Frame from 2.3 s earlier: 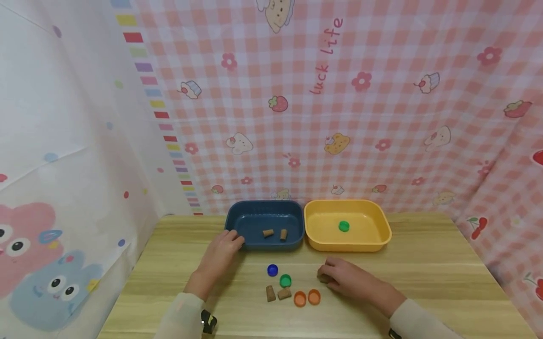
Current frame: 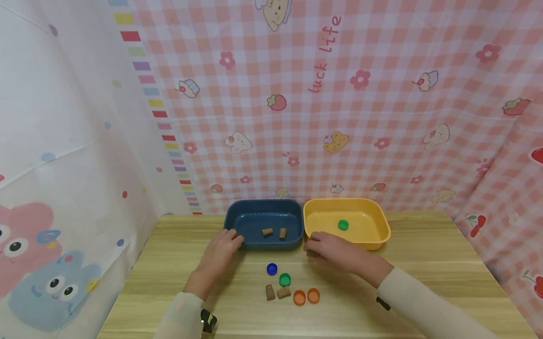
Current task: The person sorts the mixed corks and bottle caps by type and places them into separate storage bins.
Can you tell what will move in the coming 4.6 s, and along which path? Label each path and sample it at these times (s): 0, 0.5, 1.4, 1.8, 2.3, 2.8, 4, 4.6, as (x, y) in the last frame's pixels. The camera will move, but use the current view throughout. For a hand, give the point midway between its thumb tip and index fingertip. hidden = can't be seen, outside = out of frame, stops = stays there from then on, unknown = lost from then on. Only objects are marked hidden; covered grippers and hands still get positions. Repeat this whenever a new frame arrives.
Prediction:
brown cork: (311, 252) (304, 242) (290, 227) (284, 224) (280, 223) (278, 221) (273, 240) (273, 240)
right hand: (306, 253) (299, 243) (285, 228) (280, 226) (276, 223) stops

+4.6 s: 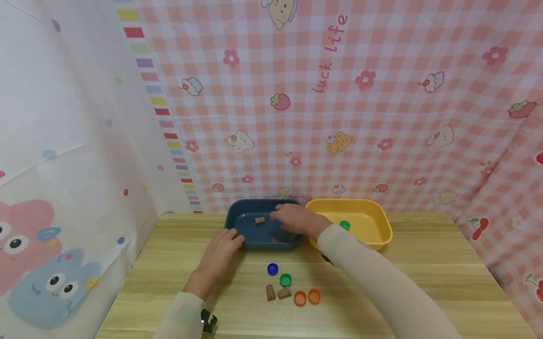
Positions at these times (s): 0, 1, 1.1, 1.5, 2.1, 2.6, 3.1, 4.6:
right hand: (273, 224) (278, 235) (279, 237) (286, 246) (303, 265) (309, 283) (309, 291) (311, 293)

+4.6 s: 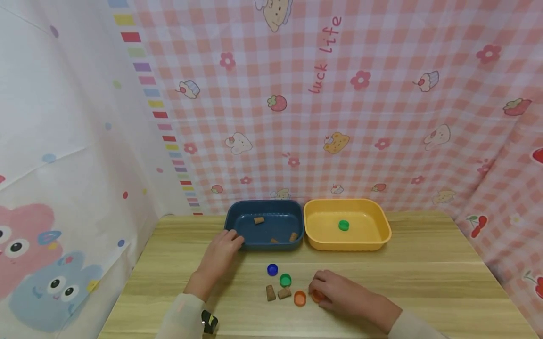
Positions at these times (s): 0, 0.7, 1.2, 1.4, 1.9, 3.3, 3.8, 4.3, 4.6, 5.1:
orange bottle cap: (317, 295) (322, 280) (323, 268) (324, 261) (328, 247) (343, 218) (344, 217) (344, 218) (324, 238) (324, 238)
right hand: (310, 293) (316, 278) (317, 266) (318, 261) (321, 247) (336, 220) stops

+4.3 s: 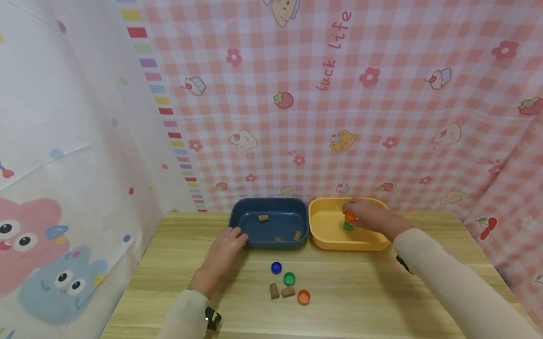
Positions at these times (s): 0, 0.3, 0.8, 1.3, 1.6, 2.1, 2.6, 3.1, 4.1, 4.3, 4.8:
orange bottle cap: (350, 218) (329, 238) stops
right hand: (342, 218) (341, 218) (340, 220) (340, 223) (338, 223) (329, 230) (319, 250) (311, 273) (297, 296) stops

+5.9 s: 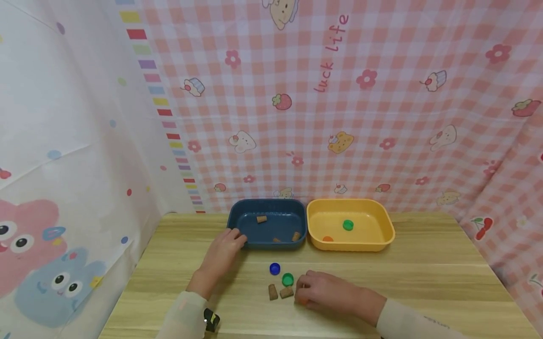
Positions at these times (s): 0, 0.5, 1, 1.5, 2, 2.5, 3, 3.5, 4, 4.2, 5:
orange bottle cap: (303, 299) (303, 291) (307, 281) (313, 266) (326, 248) (335, 231) (339, 225) (340, 224) (339, 225) (340, 224) (338, 236)
right hand: (298, 297) (299, 289) (302, 278) (308, 267) (319, 250) (327, 233) (330, 228) stops

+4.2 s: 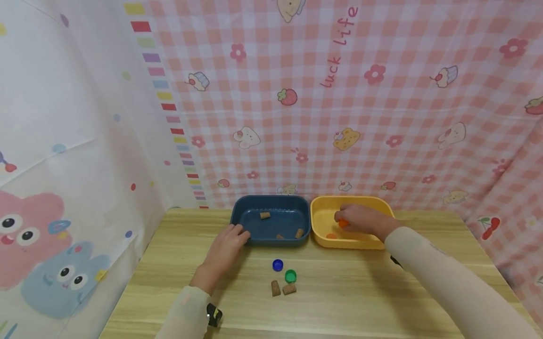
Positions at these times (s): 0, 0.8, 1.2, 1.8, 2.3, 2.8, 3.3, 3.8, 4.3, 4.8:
orange bottle cap: (344, 222) (342, 234) stops
right hand: (335, 225) (334, 226) (335, 225) (332, 224) (322, 232) (308, 250) (297, 265) (288, 272) stops

